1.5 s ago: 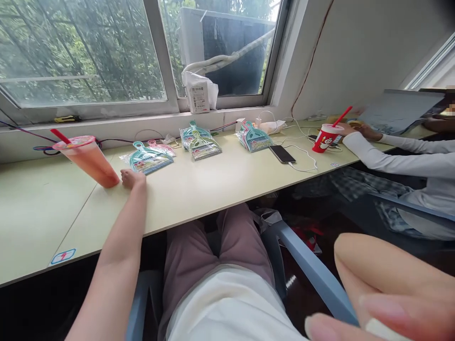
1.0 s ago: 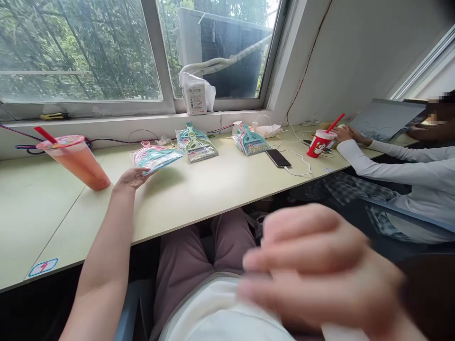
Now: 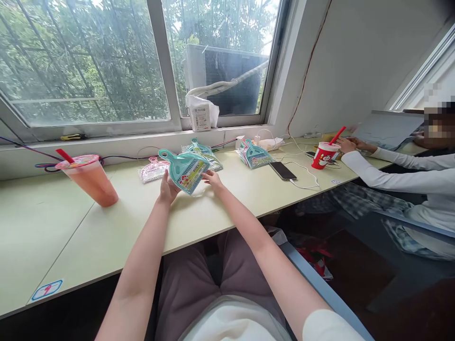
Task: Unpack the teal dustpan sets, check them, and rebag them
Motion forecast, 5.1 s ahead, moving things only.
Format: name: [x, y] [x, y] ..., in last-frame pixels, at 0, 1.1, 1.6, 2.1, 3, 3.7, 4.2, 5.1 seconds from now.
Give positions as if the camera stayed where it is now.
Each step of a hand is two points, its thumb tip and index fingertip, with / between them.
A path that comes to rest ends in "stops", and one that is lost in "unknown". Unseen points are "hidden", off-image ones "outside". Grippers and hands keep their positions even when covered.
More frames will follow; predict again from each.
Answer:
teal dustpan: [186, 171] [199, 167] [195, 169] [192, 167] [204, 169] [194, 168] [185, 184] [204, 191]
small teal hand brush: [186, 170] [200, 166] [196, 169] [195, 169] [209, 164] [210, 174] [215, 173] [206, 188]
colorful paper label: [192, 175] [204, 174] [203, 175] [211, 173] [237, 177] stops
clear plastic bag: [182, 170] [143, 168] [164, 184] stops
left hand: [170, 169]/[181, 170] [154, 175]/[159, 171] [194, 178]/[195, 176] [188, 171]/[187, 174] [205, 178]/[201, 171] [182, 166]/[186, 167] [178, 179]/[176, 177] [188, 180]/[189, 188]
right hand: [200, 173]/[202, 174] [214, 173]/[215, 166] [210, 174]/[212, 168] [213, 171]/[219, 164] [204, 168]/[209, 164] [207, 166]/[214, 164] [217, 163]/[220, 164] [210, 168]/[209, 171]

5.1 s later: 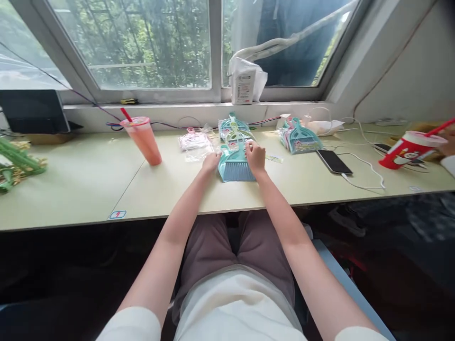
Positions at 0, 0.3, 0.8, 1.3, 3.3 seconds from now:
colorful paper label: [274, 158] [274, 158] [274, 158] [274, 158] [244, 151]
left hand: [220, 153]/[220, 161] [227, 161]/[222, 161] [221, 157]/[223, 159] [230, 152]/[228, 156] unknown
right hand: [245, 143]/[243, 147] [247, 152]/[248, 149] [235, 159]/[236, 150] [234, 154]/[236, 153] [247, 144]/[248, 145]

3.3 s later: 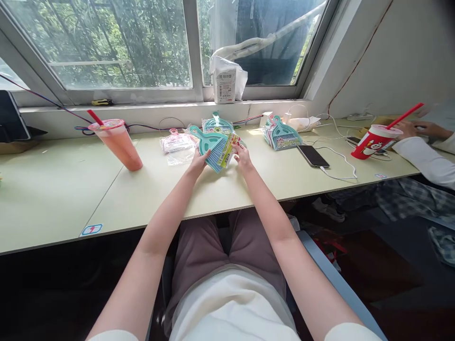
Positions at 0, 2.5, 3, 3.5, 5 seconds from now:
teal dustpan: hidden [213, 155] [213, 155] [201, 148] [206, 149]
small teal hand brush: hidden [213, 153] [213, 153] [201, 146] [206, 147]
colorful paper label: [227, 151] [217, 161] [217, 162] [203, 158] [214, 155]

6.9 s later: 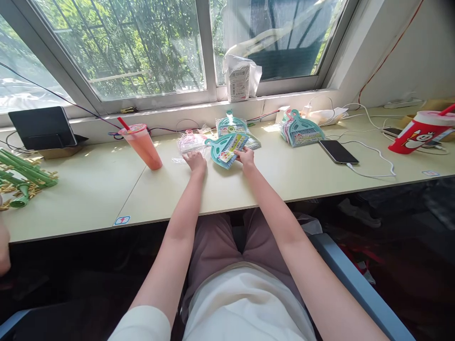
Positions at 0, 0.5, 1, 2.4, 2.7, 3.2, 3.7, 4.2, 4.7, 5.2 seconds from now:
teal dustpan: [227, 150] [220, 153] [212, 153] [225, 145] [221, 143] [230, 136] [213, 152] [226, 141] [220, 149] [223, 149]
small teal hand brush: [226, 148] [219, 152] [211, 152] [224, 143] [220, 141] [230, 134] [213, 150] [225, 139] [219, 147] [222, 147]
colorful paper label: [232, 150] [226, 152] [220, 151] [230, 145] [228, 145] [236, 142] [223, 153] [231, 143] [228, 150] [231, 149]
clear plastic bag: [191, 152] [188, 147] [183, 146] [192, 134] [186, 132] [211, 128] [194, 130] [183, 129] [180, 133] [183, 131]
left hand: [205, 158]/[205, 153] [185, 150]/[185, 148] [169, 155]/[171, 152] [204, 139]/[203, 137] [196, 134]/[197, 131] [211, 137]/[222, 137] [193, 138]/[196, 131] [181, 142]/[179, 134] [176, 145]/[178, 135] [181, 146]/[181, 137]
right hand: [233, 152]/[236, 147] [229, 154]/[231, 149] [221, 154]/[223, 148] [230, 148]/[234, 144] [227, 147]/[233, 144] [233, 144]/[240, 142] [225, 154]/[227, 146] [231, 146]/[236, 141] [231, 152]/[233, 146] [232, 152]/[235, 146]

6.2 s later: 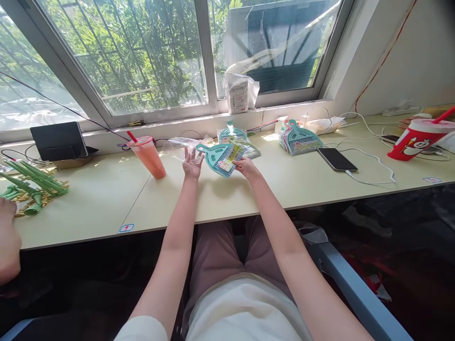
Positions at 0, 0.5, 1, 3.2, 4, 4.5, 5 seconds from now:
teal dustpan: [223, 158] [218, 163] [223, 153] [236, 149] [238, 146] [236, 144] [239, 147]
small teal hand brush: [223, 157] [217, 161] [223, 151] [236, 147] [238, 144] [236, 141] [239, 145]
colorful paper label: [231, 158] [227, 162] [229, 155] [243, 156] [245, 153] [246, 151] [251, 152]
clear plastic bag: [186, 147] [191, 141] [206, 135] [234, 143] [236, 143] [235, 140] [239, 144]
left hand: [192, 153]/[186, 145] [186, 153]/[188, 145] [207, 152]/[209, 147] [233, 161]/[232, 155] [236, 159]/[238, 147] [233, 161]/[240, 151] [237, 168]/[250, 159]

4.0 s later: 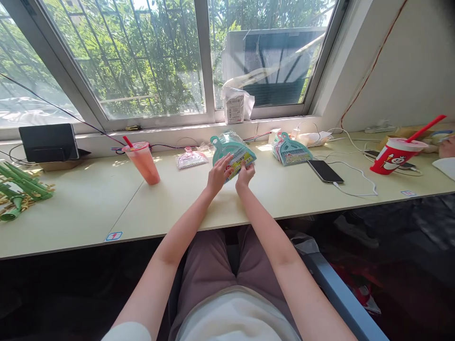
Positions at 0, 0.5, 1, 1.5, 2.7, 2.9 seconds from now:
left hand: [230, 168]/[233, 156] [227, 169]/[235, 160] [231, 176]/[244, 168] [228, 162]/[223, 158] [229, 168]/[225, 164] [231, 170]/[227, 165]

